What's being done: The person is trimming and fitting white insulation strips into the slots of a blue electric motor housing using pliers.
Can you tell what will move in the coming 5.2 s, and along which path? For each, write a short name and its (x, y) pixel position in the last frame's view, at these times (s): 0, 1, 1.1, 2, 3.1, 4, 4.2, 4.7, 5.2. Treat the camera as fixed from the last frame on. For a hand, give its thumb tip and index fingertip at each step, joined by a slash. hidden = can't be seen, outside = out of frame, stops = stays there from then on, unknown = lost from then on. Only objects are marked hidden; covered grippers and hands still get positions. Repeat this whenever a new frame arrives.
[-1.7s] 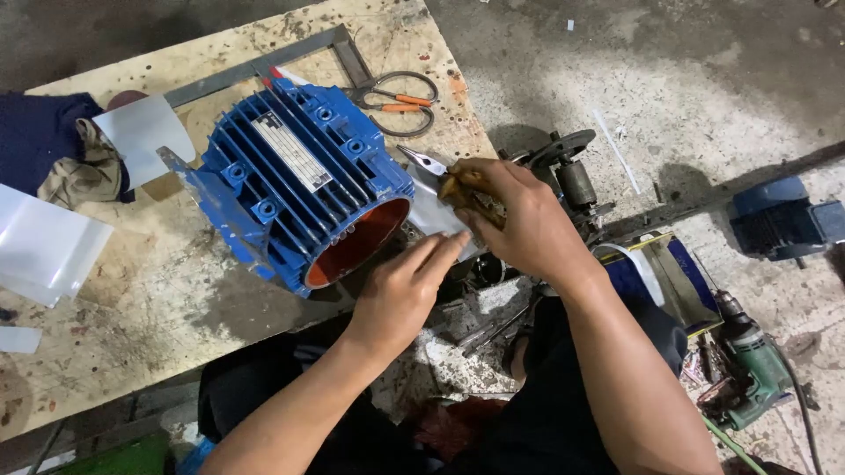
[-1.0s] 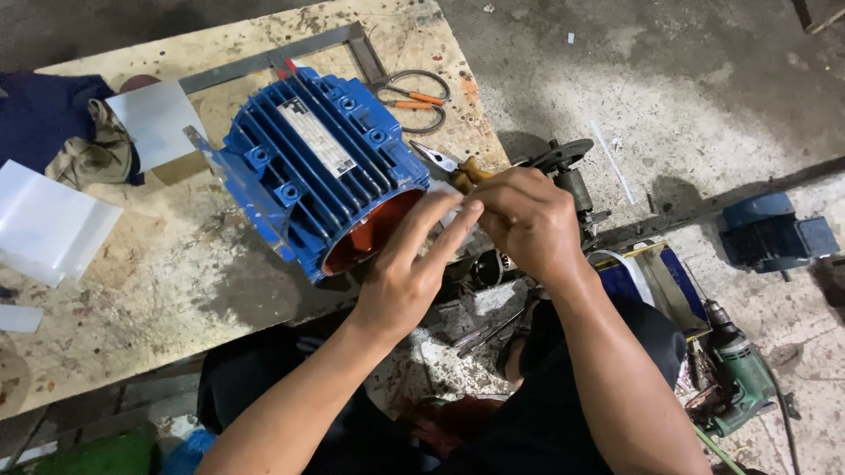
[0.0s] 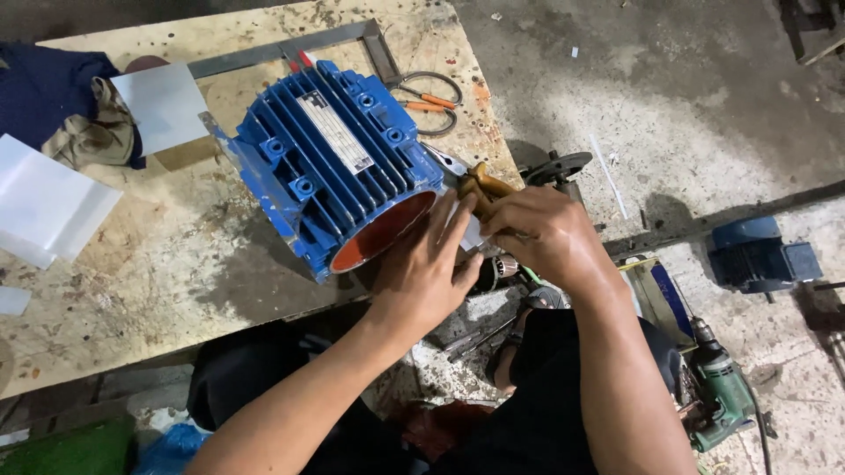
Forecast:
yellow-handled long-nose pliers: (473, 179) (473, 179) (473, 179) (473, 179) (473, 179) (473, 179) (473, 179) (473, 179) (529, 178)
white insulation strip: (471, 234) (489, 190) (541, 156) (500, 256) (465, 243) (437, 243) stops
left hand: (479, 258)/(473, 198) (487, 265)/(475, 238) (486, 266)/(474, 231) (491, 257)/(506, 246) (459, 242)/(469, 228) (457, 230)/(459, 236) (477, 233)/(473, 221) (462, 237)/(465, 236) (462, 246)/(465, 228)
right hand: (490, 235)/(485, 233) (518, 187)/(531, 181) (563, 175)/(579, 176) (505, 250)/(507, 244) (471, 241)/(474, 237) (460, 244)/(468, 229) (478, 231)/(478, 225) (481, 229)/(481, 211) (533, 212)/(524, 146)

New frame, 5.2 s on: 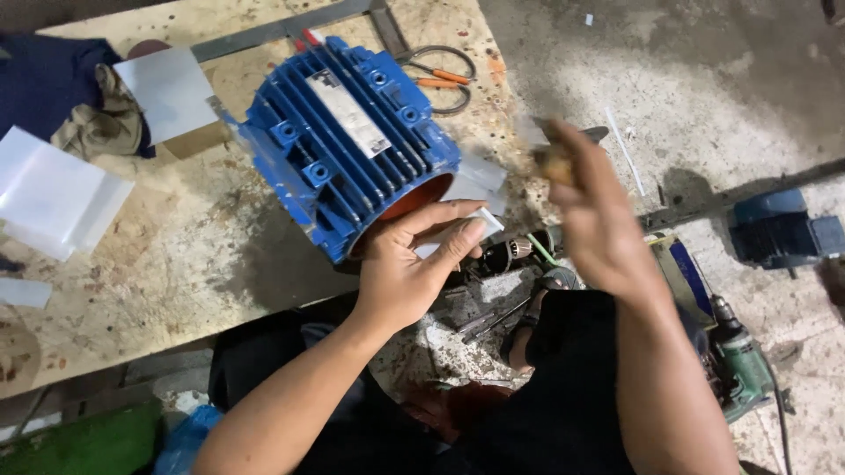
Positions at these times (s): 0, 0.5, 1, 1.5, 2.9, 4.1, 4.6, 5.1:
yellow-handled long-nose pliers: (552, 156) (526, 249) (535, 252) (547, 229) (564, 225) (547, 228) (544, 239) (520, 244)
white insulation strip: (459, 232) (455, 224) (474, 223) (489, 232) (483, 239) (461, 233) (455, 243) (451, 223)
left hand: (483, 229)/(486, 210) (485, 220)/(484, 202) (494, 228)/(494, 209) (488, 231)/(466, 207) (502, 234)/(510, 216) (476, 212)/(485, 211) (491, 230)/(495, 230) (475, 225)/(477, 207)
right hand: (556, 191)/(546, 122) (521, 278)/(504, 234) (504, 267)/(511, 239) (503, 278)/(512, 256) (508, 227)/(524, 244) (489, 224)/(499, 238) (482, 240)/(496, 256) (502, 265)/(496, 252)

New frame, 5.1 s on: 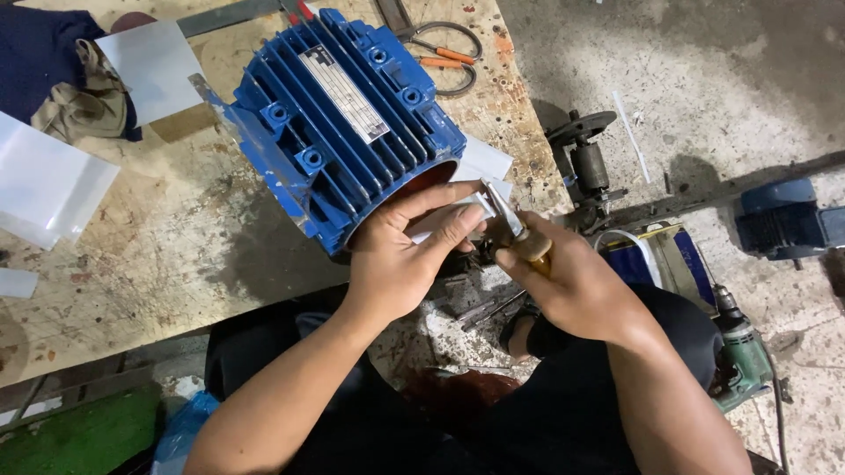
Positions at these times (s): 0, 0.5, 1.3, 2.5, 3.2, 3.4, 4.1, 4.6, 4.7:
yellow-handled long-nose pliers: (524, 239) (526, 244) (495, 124) stops
white insulation strip: (452, 216) (456, 221) (484, 224) (510, 206) (470, 206) (504, 189) (493, 232) (509, 234) (495, 228)
left hand: (476, 218)/(479, 199) (486, 215)/(484, 192) (487, 217)/(502, 201) (505, 213)/(514, 191) (475, 210)/(478, 182) (484, 215)/(464, 210) (496, 222)/(494, 202) (499, 239)/(506, 225) (493, 220)/(493, 199)
right hand: (504, 260)/(498, 246) (497, 251)/(507, 227) (482, 150)/(511, 127) (517, 194)/(524, 181) (482, 227)/(494, 168) (512, 192)/(540, 150) (497, 195)/(508, 178) (521, 206)/(503, 207) (513, 202)/(507, 185)

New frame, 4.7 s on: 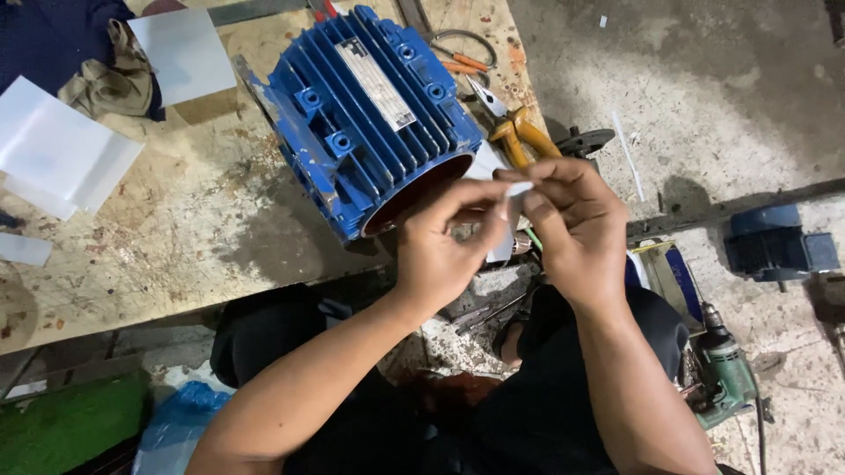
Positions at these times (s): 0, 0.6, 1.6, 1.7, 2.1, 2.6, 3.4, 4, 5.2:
white insulation strip: (508, 218) (500, 200) hidden hidden hidden hidden hidden hidden hidden
left hand: (507, 211)/(509, 190) (501, 204)/(496, 173) (355, 212)/(228, 68) (375, 208)/(239, 76) (365, 169)/(242, 62) (374, 162)/(252, 74) (389, 151)/(271, 48) (384, 153)/(285, 56) (188, 125)/(199, 16)
right hand: (527, 195)/(522, 178) (492, 215)/(494, 195) (419, 197)/(419, 189) (416, 191)/(424, 192) (416, 184)/(418, 184) (412, 187)/(419, 182) (407, 204)/(419, 197) (417, 208)/(425, 187) (414, 168)/(429, 161)

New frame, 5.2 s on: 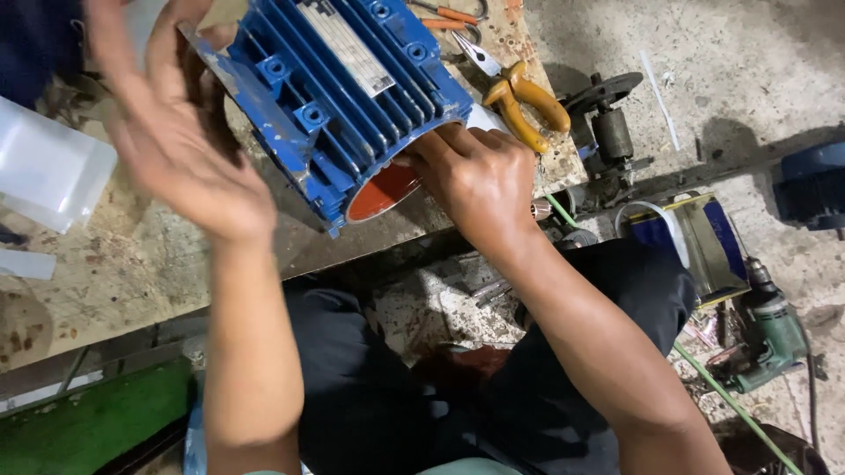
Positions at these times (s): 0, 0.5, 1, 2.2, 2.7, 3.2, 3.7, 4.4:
yellow-handled long-nose pliers: (510, 87) (510, 87) (510, 87) (510, 87) (503, 86) (584, 141) (572, 192) (561, 212)
white insulation strip: hidden hidden hidden (486, 175) (486, 186) (466, 195) (479, 209) (464, 208)
left hand: (117, 135)/(102, 7) outside/(233, 18) (241, 14)/outside (500, 203)/(503, 182) (507, 184)/(499, 166) (484, 186)/(482, 164) (493, 203)/(500, 190) (476, 209)/(489, 190)
right hand: (395, 149)/(411, 138) (409, 166)/(418, 156) (411, 180)/(429, 178) (504, 218)/(503, 192) (497, 106)/(505, 46) (543, 165)/(557, 103) (516, 191)/(514, 218) (487, 189)/(513, 207)

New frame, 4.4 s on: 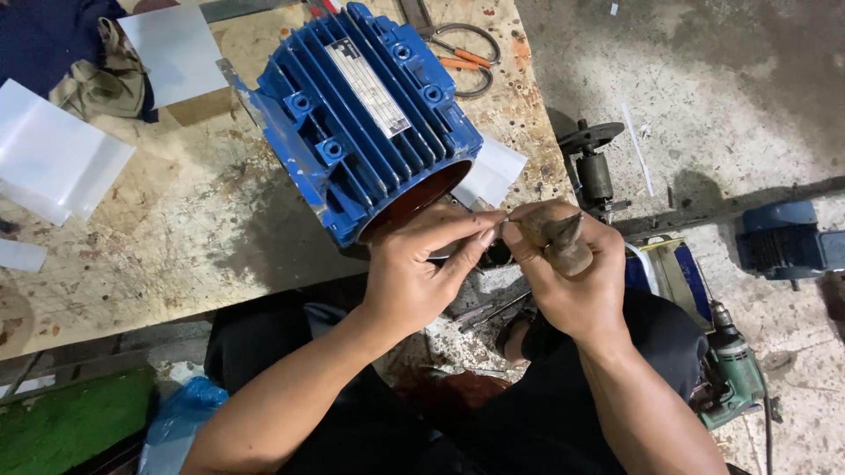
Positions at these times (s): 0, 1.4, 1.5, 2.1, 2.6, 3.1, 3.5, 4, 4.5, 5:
yellow-handled long-nose pliers: (561, 245) (565, 247) (570, 245) (567, 238) (542, 240) (534, 256) (540, 256) (555, 248) (587, 225) (580, 230)
white insulation strip: (475, 235) (467, 225) (467, 226) (463, 225) (474, 225) (468, 230) (473, 239) (492, 242) (502, 239) (482, 239)
left hand: (487, 236)/(502, 220) (496, 208)/(502, 206) (498, 207)/(506, 207) (493, 214)/(498, 210) (493, 221)/(497, 210) (495, 224)/(496, 211) (510, 231)/(511, 218) (504, 232)/(496, 205) (508, 249)/(516, 232) (502, 235)/(512, 219)
right hand: (497, 218)/(520, 238) (511, 217)/(516, 221) (512, 214)/(519, 218) (494, 228)/(504, 219) (521, 255)/(515, 262) (509, 264)/(511, 243) (513, 254)/(514, 223) (506, 278)/(535, 285) (525, 214)/(527, 222) (513, 232)/(510, 224)

